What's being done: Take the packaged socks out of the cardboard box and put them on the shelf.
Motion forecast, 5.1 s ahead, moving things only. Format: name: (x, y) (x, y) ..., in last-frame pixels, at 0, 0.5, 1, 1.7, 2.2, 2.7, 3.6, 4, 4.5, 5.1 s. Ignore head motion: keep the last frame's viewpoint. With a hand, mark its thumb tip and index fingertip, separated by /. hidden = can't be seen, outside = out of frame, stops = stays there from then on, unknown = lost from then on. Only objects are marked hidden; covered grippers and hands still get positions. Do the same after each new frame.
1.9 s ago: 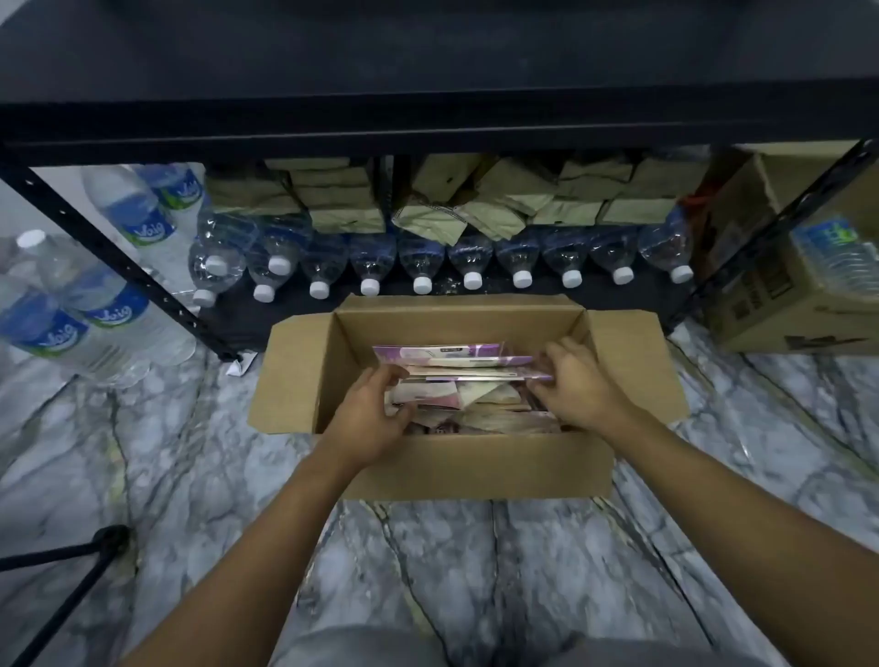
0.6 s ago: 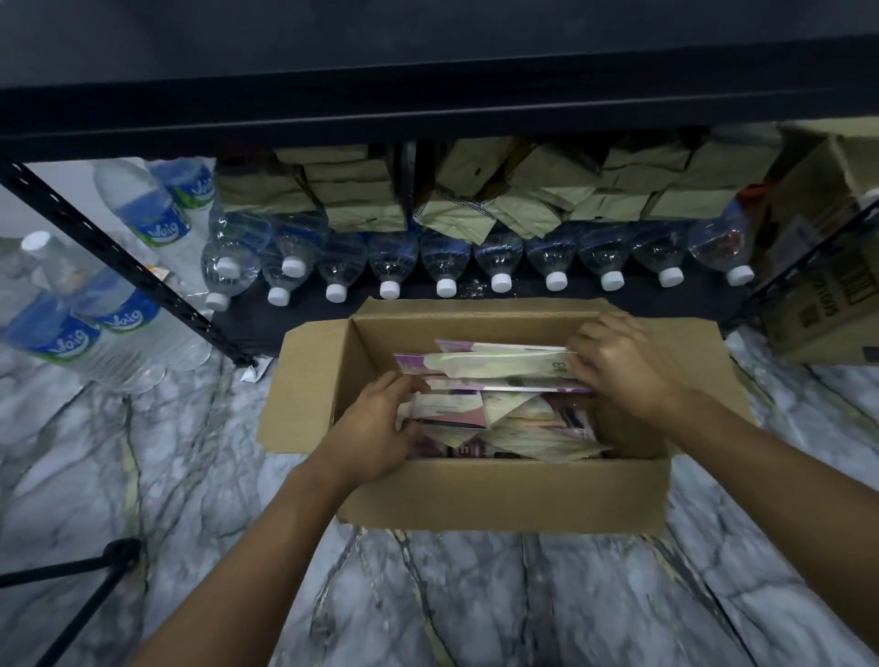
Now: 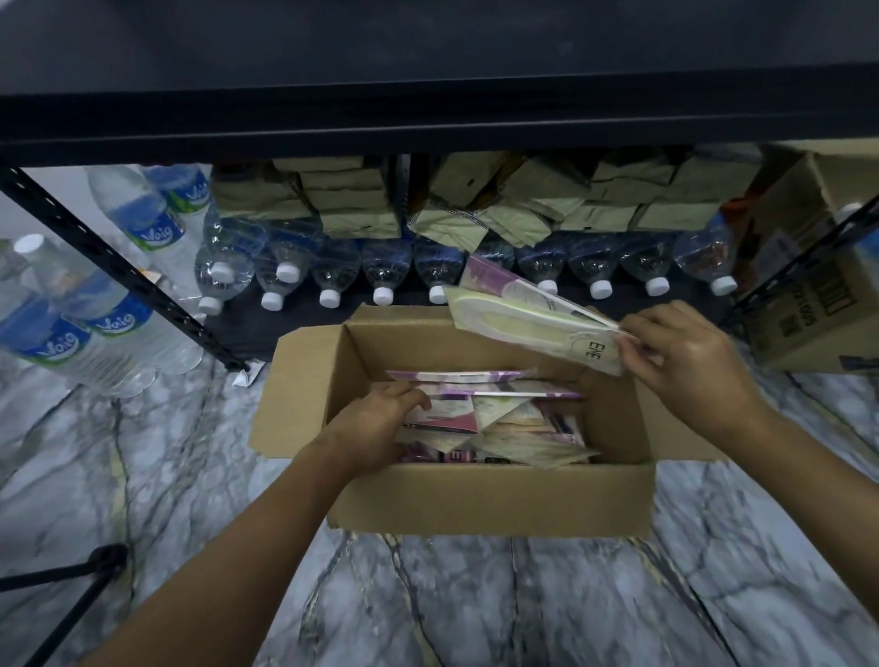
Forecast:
green and purple sock packs: (538, 316) (552, 311) (562, 308) (562, 297) (564, 295) (557, 291) (537, 240) outside outside outside
pink and cream sock packs: (450, 414) (453, 410) (459, 406) (424, 351) (437, 401) (445, 408) (470, 351) (187, 261) hidden outside
left hand: (416, 450)/(429, 402) (444, 421)/(451, 387) (456, 426)/(458, 399) (423, 324)/(412, 313) (487, 389)/(486, 382) (507, 435)/(498, 402) (417, 376)/(443, 336) (118, 337)/(119, 286) unknown
right hand: (628, 334)/(627, 325) (641, 337)/(642, 328) (651, 334)/(653, 326) (651, 332)/(654, 324) (652, 331)/(654, 320) (651, 328)/(652, 320) (663, 276)/(657, 269) outside outside outside

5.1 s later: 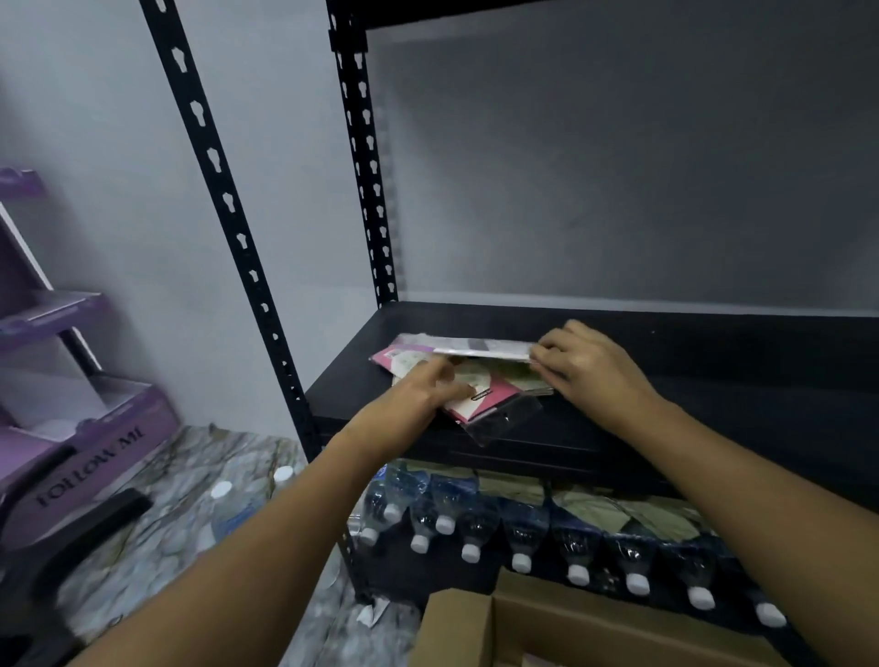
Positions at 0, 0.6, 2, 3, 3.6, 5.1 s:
green and purple sock packs: (488, 355) (474, 357) hidden hidden hidden (529, 361)
purple sock packs: outside outside outside (619, 624) (614, 631) (614, 297)
cream sock packs with green label: outside outside outside outside outside (479, 345)
left hand: (459, 418)/(474, 400) (422, 435)/(448, 395) outside outside outside (419, 362)/(420, 343)
right hand: (540, 364)/(543, 360) (539, 393)/(536, 369) outside outside outside (712, 327)/(710, 324)

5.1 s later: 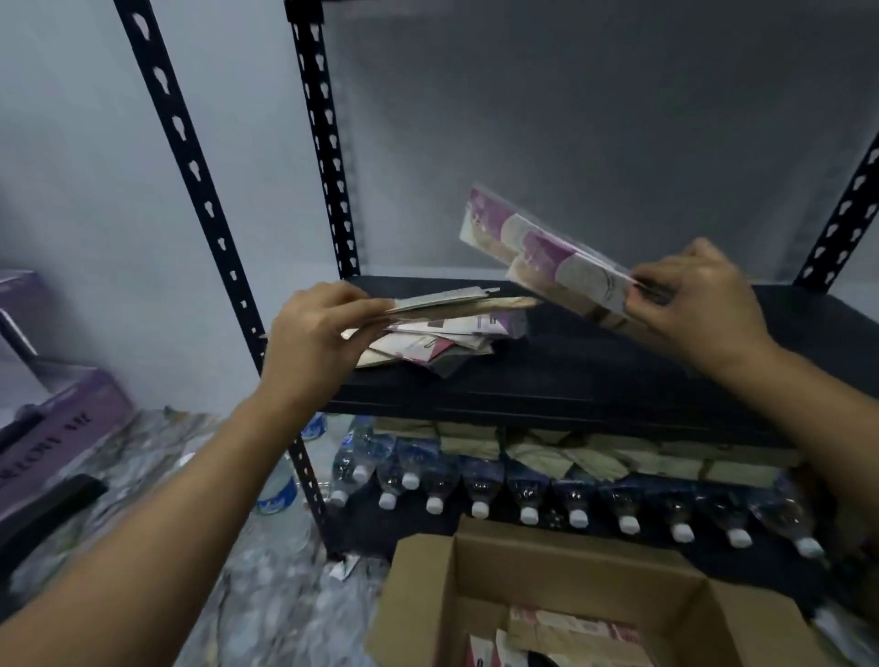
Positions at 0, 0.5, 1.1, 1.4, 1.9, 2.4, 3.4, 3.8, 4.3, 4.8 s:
purple sock packs: (556, 265) (464, 288) (420, 305) (441, 307) stops
cream sock packs with green label: (439, 307) (426, 335) (418, 329) stops
yellow-green and beige sock packs: (577, 644) (577, 644) (577, 644) (577, 644) (577, 644) outside (589, 556) (565, 540) (567, 540) (587, 532)
pink and white packs of black socks: hidden hidden hidden hidden hidden hidden outside outside outside (604, 652)
left hand: (387, 321)/(388, 304) (420, 376)/(422, 340) (409, 382)/(411, 343) (435, 419)/(434, 390) (551, 640)/(554, 602) outside/(608, 639) (529, 580)/(540, 550) (527, 570)/(538, 543) (529, 571)/(540, 542) (536, 560)/(549, 529)
right hand: (630, 286)/(630, 284) (529, 297)/(541, 305) (492, 315)/(470, 297) (584, 414)/(573, 401) (660, 625)/(663, 602) (689, 655)/(682, 634) outside/(627, 644) outside/(590, 621) outside outside/(660, 656)

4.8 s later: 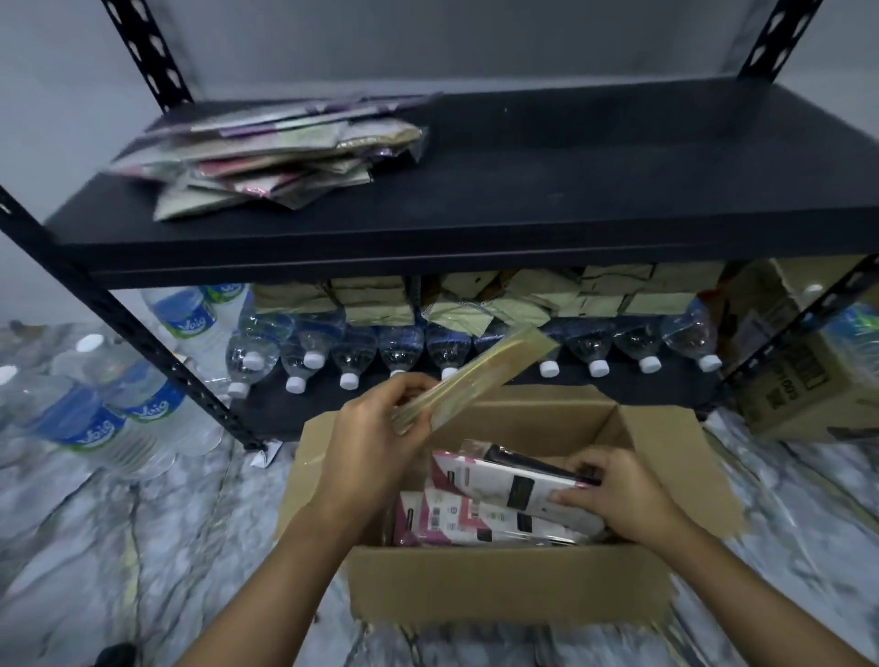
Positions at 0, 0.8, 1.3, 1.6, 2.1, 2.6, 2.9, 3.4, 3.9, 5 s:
yellow-green and beige sock packs: (474, 378) (157, 95) (285, 114) (284, 103) (265, 117) stops
pink and white packs of black socks: (515, 487) (554, 31) (388, 72) (371, 106) (380, 110) stops
pink and white pack of beige stockings: hidden hidden hidden hidden (526, 508) (526, 508) (526, 508) (525, 507) (521, 526) (626, 421)
pink and white pack of beige stockings: hidden hidden hidden hidden (448, 514) (448, 514) (448, 514) (448, 514) (448, 514) (537, 411)
pink and white sock pack: hidden hidden hidden hidden (412, 523) (412, 523) (412, 523) (412, 523) (412, 523) (466, 521)
left hand: (433, 418)/(442, 384) (96, 57)/(35, 4) (249, 50)/(221, 60) (248, 71)/(231, 78) (174, 85)/(173, 76) (432, 391)/(421, 349) (464, 468)/(449, 426) (443, 485)/(438, 458) (435, 475)/(433, 449) (441, 516)/(450, 466)
right hand: (548, 502)/(565, 482) (606, 97)/(649, 60) (389, 45)/(419, 64) (384, 90)/(397, 99) (436, 72)/(438, 96) (547, 340)/(551, 334) (547, 465)/(553, 447) (530, 511)/(530, 464) (519, 529)/(517, 488) (644, 439)/(634, 413)

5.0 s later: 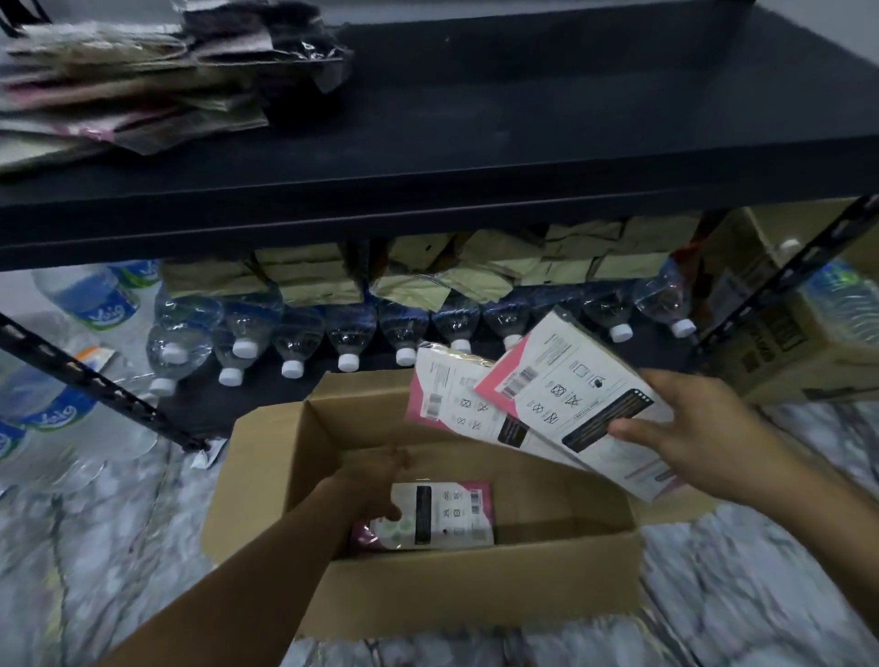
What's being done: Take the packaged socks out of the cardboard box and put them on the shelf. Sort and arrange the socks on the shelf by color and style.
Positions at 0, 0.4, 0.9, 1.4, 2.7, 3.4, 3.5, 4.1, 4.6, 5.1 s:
pink and white pack of beige stockings: (588, 404) (545, 400) (564, 387) (545, 311) outside outside stops
pink and white pack of beige stockings: (481, 402) (455, 402) (459, 392) (349, 275) outside hidden hidden hidden hidden hidden
pink and white sock pack: (426, 514) (434, 526) (419, 494) (295, 433) (87, 24) outside outside stops
left hand: (397, 512)/(407, 455) (408, 538)/(416, 469) (399, 502)/(405, 460) (259, 459)/(242, 427) outside outside outside (36, 209)/(16, 162) (82, 65)/(90, 84) outside/(212, 4)
right hand: (609, 424)/(597, 394) (568, 421)/(559, 393) (585, 412)/(577, 384) (567, 341)/(566, 313) outside outside outside outside (450, 16)/(451, 26) (420, 21)/(416, 26)

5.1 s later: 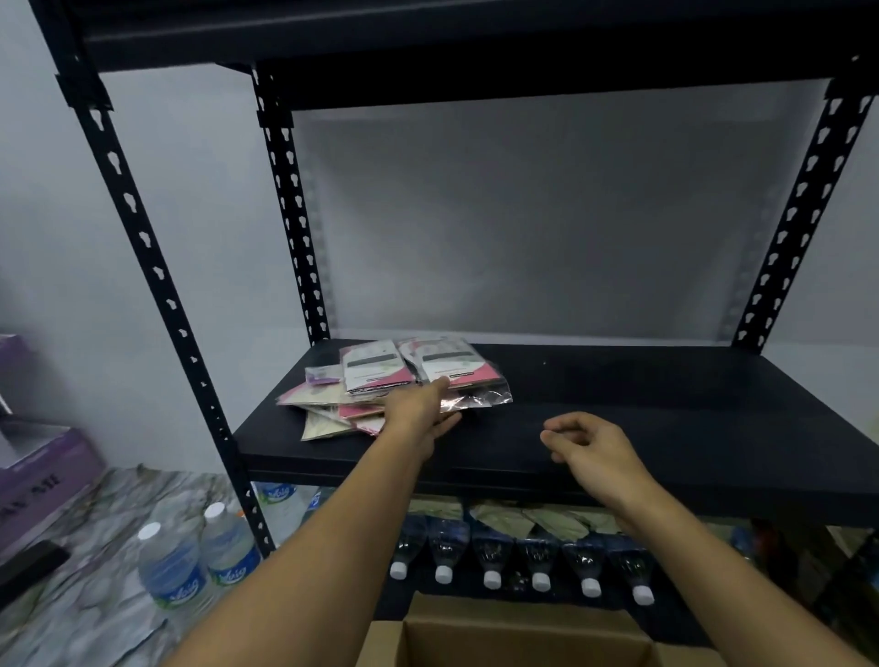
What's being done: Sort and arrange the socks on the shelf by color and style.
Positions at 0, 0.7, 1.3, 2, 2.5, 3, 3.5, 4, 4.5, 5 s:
pink and white pack of beige stockings: (450, 362) (497, 388) (563, 357) (616, 409) (612, 409) (631, 402) (656, 423) (749, 408) (782, 423) (778, 418)
pink and white pack of beige stockings: hidden (438, 354) (438, 354) (458, 358) (479, 357) (464, 323) (511, 443) (556, 448) (570, 457) (615, 451)
left hand: (450, 382)/(443, 387) (439, 385)/(438, 388) (427, 396)/(437, 415) (473, 371)/(452, 326) (456, 366)/(466, 354) (434, 245)/(441, 250) (486, 406)/(484, 392) (540, 412)/(537, 407) (556, 417)/(556, 416) (597, 411)/(592, 408)
right hand: (544, 431)/(541, 428) (538, 406)/(535, 348) (586, 381)/(580, 372) (636, 418)/(630, 412) (630, 417)/(625, 408) (657, 414)/(650, 406) (685, 436)/(675, 425) (776, 410)/(780, 414) (810, 415)/(826, 417) (790, 386)/(781, 395)

